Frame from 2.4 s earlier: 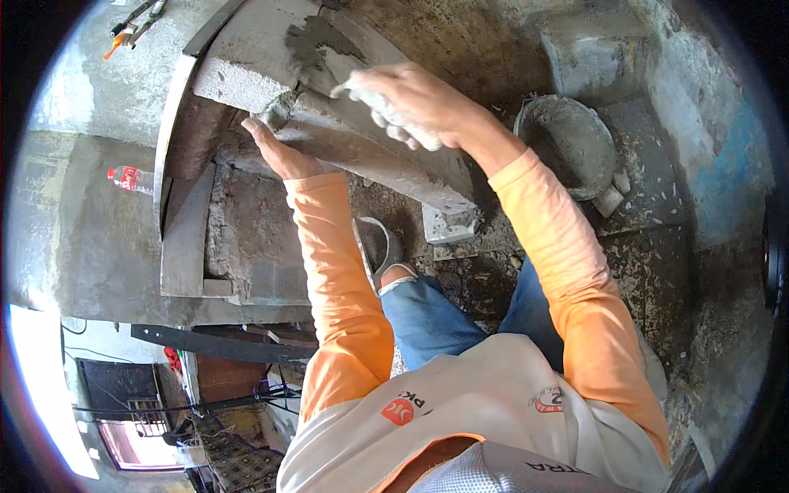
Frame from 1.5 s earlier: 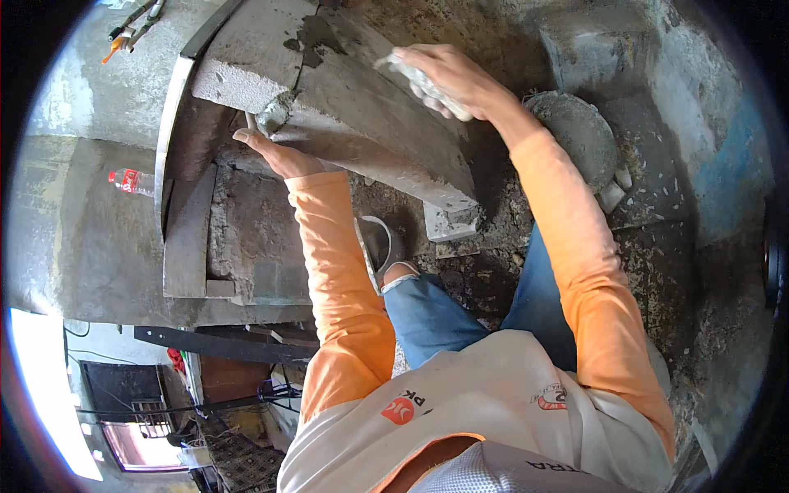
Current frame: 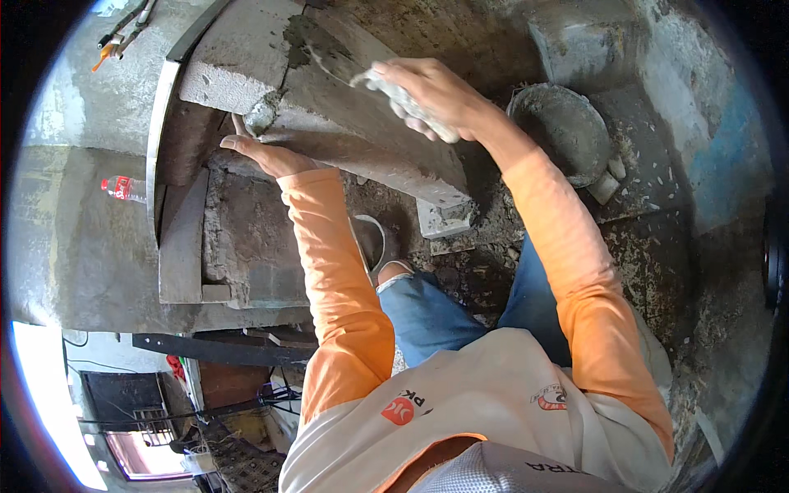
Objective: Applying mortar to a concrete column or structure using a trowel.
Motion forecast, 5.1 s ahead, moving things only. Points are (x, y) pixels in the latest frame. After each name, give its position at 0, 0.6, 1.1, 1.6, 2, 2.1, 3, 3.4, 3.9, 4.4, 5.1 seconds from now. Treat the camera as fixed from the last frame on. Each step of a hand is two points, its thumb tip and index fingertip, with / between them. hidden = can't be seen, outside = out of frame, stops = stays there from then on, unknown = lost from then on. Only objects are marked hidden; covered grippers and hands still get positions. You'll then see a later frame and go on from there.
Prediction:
pointed metal trowel with mortar-covered handle: (354, 76) (351, 75) (354, 52) (331, 118) (440, 127) (440, 125) (426, 129) (578, 136) (562, 152) (573, 144) (472, 93)
left hand: (221, 145)/(235, 111) (221, 145)/(239, 105) (219, 152)/(234, 113) (216, 161)/(232, 115) (238, 92)/(228, 104) (237, 92)/(227, 103) (354, 187)/(329, 170) (516, 160)/(499, 153) (544, 163)/(526, 158) (546, 163)/(528, 157) (296, 180)/(269, 171)
right hand: (377, 78)/(366, 90) (365, 77)/(360, 90) (366, 55)/(365, 69) (370, 123)/(361, 132) (461, 139)/(455, 149) (460, 139)/(453, 149) (475, 132)/(454, 135) (599, 138)/(603, 136) (576, 173)/(578, 171) (602, 158)/(605, 154) (482, 135)/(469, 132)

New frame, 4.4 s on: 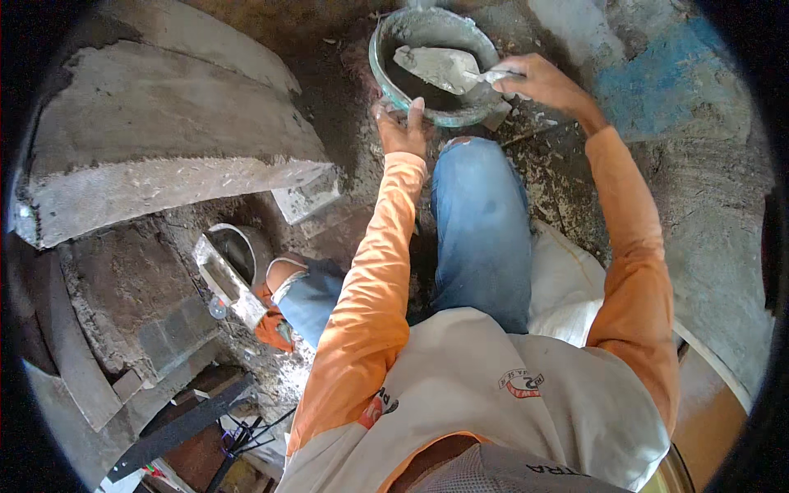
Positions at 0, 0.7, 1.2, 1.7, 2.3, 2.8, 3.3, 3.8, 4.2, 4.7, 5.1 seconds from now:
pointed metal trowel with mortar-covered handle: (454, 71) (327, 25) (268, 65) (273, 104) (84, 104) (46, 150) (57, 129) (117, 150) (165, 164) (162, 136) (199, 124)
left hand: (422, 100)/(396, 97) (102, 289)/(77, 278) (45, 312)/(35, 291) unknown
right hand: (496, 84)/(497, 78) (355, 93)/(326, 89) (254, 177)/(270, 127) (305, 139)/(305, 133) (129, 74)/(129, 129) (50, 134)/(100, 137) (75, 103)/(107, 112) (139, 138)/(157, 124) (195, 139)/(183, 134) (200, 135)/(204, 126) (259, 135)/(253, 99)

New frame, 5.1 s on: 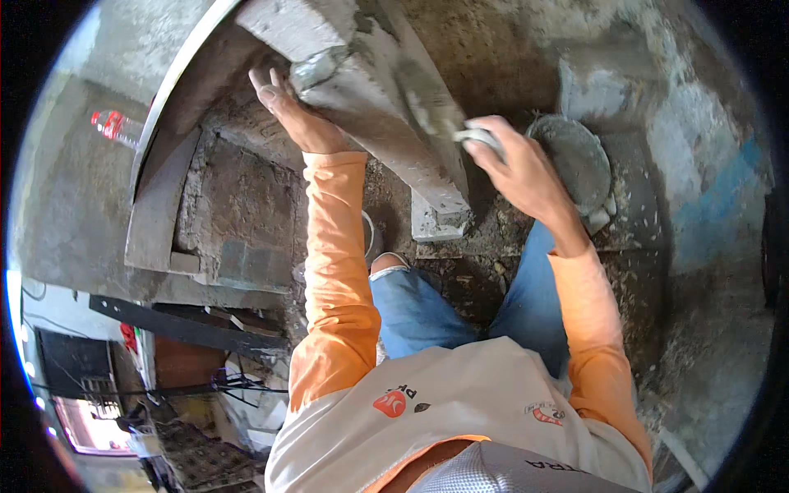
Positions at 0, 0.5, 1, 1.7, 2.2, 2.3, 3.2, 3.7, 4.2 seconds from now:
pointed metal trowel with mortar-covered handle: (441, 121) (329, 80) (354, 70) (326, 82) (360, 70) (367, 68) (492, 29) (462, 62) (479, 67)
left hand: (272, 90)/(254, 76) (421, 101)/(323, 104) (430, 98)/(334, 99) (440, 108)/(342, 111) (444, 108)/(346, 110) stops
right hand: (472, 146)/(473, 128) (416, 82)/(379, 62) (454, 80)/(408, 57) (408, 92)/(375, 75) (434, 80)/(403, 49) (435, 74)/(410, 45) (547, 71)/(530, 37) (515, 106)/(497, 72) (525, 115)/(505, 77)

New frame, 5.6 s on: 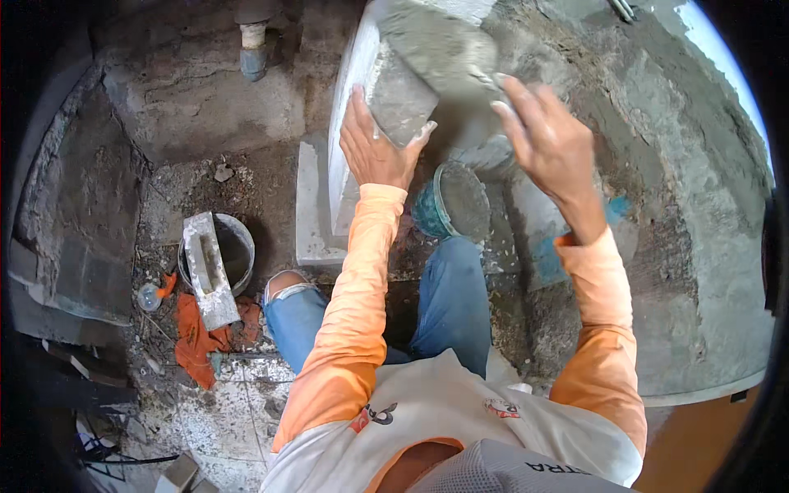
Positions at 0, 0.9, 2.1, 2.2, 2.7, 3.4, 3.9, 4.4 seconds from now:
pointed metal trowel with mortar-covered handle: (459, 64) (505, 120) (435, 223) (430, 221) (439, 201) (413, 71) (408, 57) (444, 135)
left hand: (430, 128)/(353, 87) (423, 129)/(339, 88) (457, 54)/outside (461, 31)/outside (445, 22)/outside (452, 22)/outside (444, 18)/outside (453, 31)/outside
right hand: (511, 111)/(511, 82) (525, 165)/(532, 141) (450, 255)/(448, 245) (444, 253)/(442, 243) (452, 229)/(444, 217) (427, 98)/(410, 90) (421, 83)/(406, 75) (454, 167)/(445, 161)

